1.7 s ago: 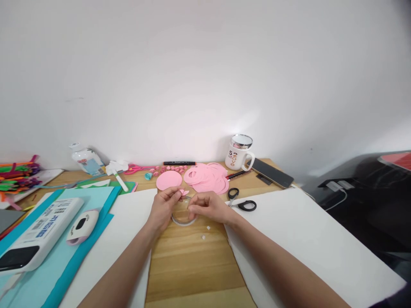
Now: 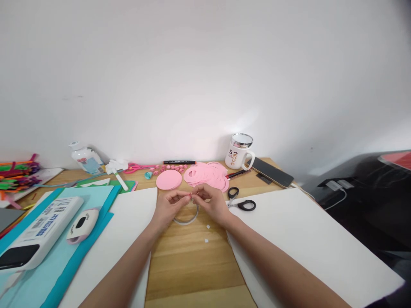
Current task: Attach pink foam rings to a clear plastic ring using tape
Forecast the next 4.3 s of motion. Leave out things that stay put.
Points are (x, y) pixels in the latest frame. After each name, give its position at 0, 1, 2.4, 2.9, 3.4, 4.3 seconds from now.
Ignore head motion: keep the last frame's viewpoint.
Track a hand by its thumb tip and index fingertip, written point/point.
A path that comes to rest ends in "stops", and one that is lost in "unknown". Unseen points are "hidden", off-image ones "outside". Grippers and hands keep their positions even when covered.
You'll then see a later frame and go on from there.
small rolled pink flower: (191, 196) (189, 195) (189, 199) (175, 162) (165, 165) (176, 165)
left hand: (192, 198)/(192, 195) (191, 195)/(191, 194) (191, 197)/(189, 198) (179, 193)/(179, 191) (174, 192)/(176, 190) (172, 193)/(178, 188)
right hand: (193, 197)/(192, 195) (190, 201)/(189, 195) (190, 203)/(186, 198) (175, 162)/(175, 163) (167, 165)/(166, 167) (179, 164)/(176, 167)

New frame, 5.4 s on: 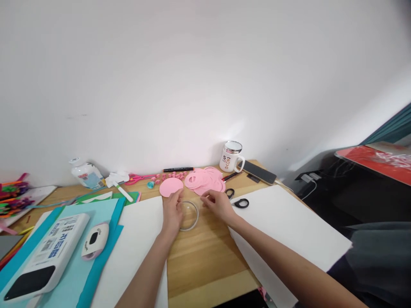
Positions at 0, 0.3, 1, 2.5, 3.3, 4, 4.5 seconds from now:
pink spiral strip: (195, 180) (195, 179) (198, 186) (196, 194) (200, 197) stops
left hand: (179, 204)/(185, 189) (185, 200)/(189, 193) (193, 197)/(183, 183) (193, 198)/(192, 195) stops
right hand: (205, 198)/(203, 200) (202, 187)/(197, 181) (207, 173)/(205, 176) (197, 195)/(195, 197) (201, 203)/(195, 197) stops

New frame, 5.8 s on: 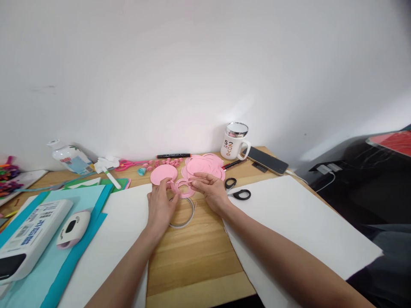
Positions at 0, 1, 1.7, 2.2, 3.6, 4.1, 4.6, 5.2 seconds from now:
pink spiral strip: (184, 189) (191, 244) (189, 240) (192, 236) (191, 237) (198, 219) (191, 215) (187, 199)
thin white tape roll: (181, 212) (163, 205) (174, 215) stops
left hand: (178, 192)/(174, 180) (158, 193)/(157, 178) (173, 183)/(179, 185) (189, 194)/(191, 190) (188, 191)/(189, 200) (190, 198)/(194, 186) (180, 192)/(186, 176) (182, 191)/(188, 178)
right hand: (194, 183)/(195, 175) (196, 243)/(185, 238) (188, 204)/(186, 194) (189, 193)/(193, 185) (188, 194)/(186, 190) (193, 187)/(187, 186) (196, 180)/(194, 178) (199, 177)/(198, 178)

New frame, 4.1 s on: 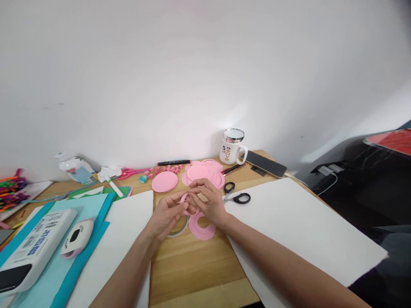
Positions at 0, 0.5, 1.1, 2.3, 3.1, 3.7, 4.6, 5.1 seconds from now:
pink spiral strip: (200, 224) (192, 220) (188, 205) stops
left hand: (191, 204)/(195, 192) (181, 198)/(186, 183) (183, 197)/(188, 184) (183, 192)/(190, 202) stops
right hand: (194, 193)/(188, 192) (196, 186)/(195, 184) (199, 183)/(199, 184) (194, 188)/(193, 185) (193, 190)/(193, 189) (194, 190)/(193, 186) stops

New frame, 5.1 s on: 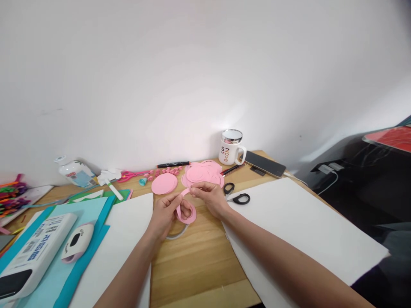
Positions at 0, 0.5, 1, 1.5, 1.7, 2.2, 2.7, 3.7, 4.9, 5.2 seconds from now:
pink spiral strip: (186, 209) (185, 208) (185, 207) (186, 207) (185, 206) (183, 207) (185, 203) (191, 199) (188, 209) (188, 208)
thin white tape roll: (175, 224) (175, 224) (175, 224) (175, 224) (175, 224) (175, 224) (175, 224) (182, 219) (174, 222) (174, 222)
left hand: (185, 195)/(189, 206) (185, 196)/(189, 206) (185, 196)/(188, 205) (184, 196)/(189, 204) (184, 196)/(188, 202) (180, 194)/(182, 186) (182, 196)/(179, 184) (189, 212)/(192, 217) (186, 198)/(189, 205) (185, 196)/(188, 203)
right hand: (193, 191)/(192, 188) (193, 191)/(194, 190) (194, 190)/(192, 186) (195, 188)/(191, 184) (195, 189)/(192, 185) (197, 185)/(199, 184) (198, 185)/(198, 182) (201, 181)/(203, 179) (193, 191)/(192, 188) (193, 190)/(190, 188)

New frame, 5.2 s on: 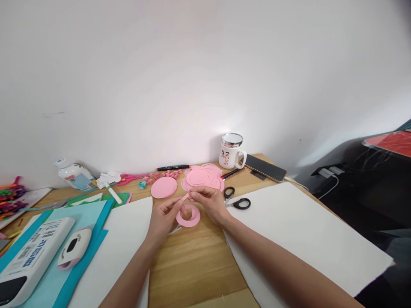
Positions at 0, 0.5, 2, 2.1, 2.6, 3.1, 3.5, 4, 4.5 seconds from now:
pink spiral strip: (187, 213) (190, 209) (189, 207) (189, 206) (188, 204) (187, 205) (189, 215) (191, 215) (187, 214)
left hand: (185, 201)/(188, 207) (185, 203)/(189, 197) (183, 201)/(188, 205) (184, 201)/(188, 205) (183, 201)/(187, 202) (181, 201)/(186, 197) (190, 209)/(191, 199) (188, 206)/(192, 202) (186, 203)/(190, 206)

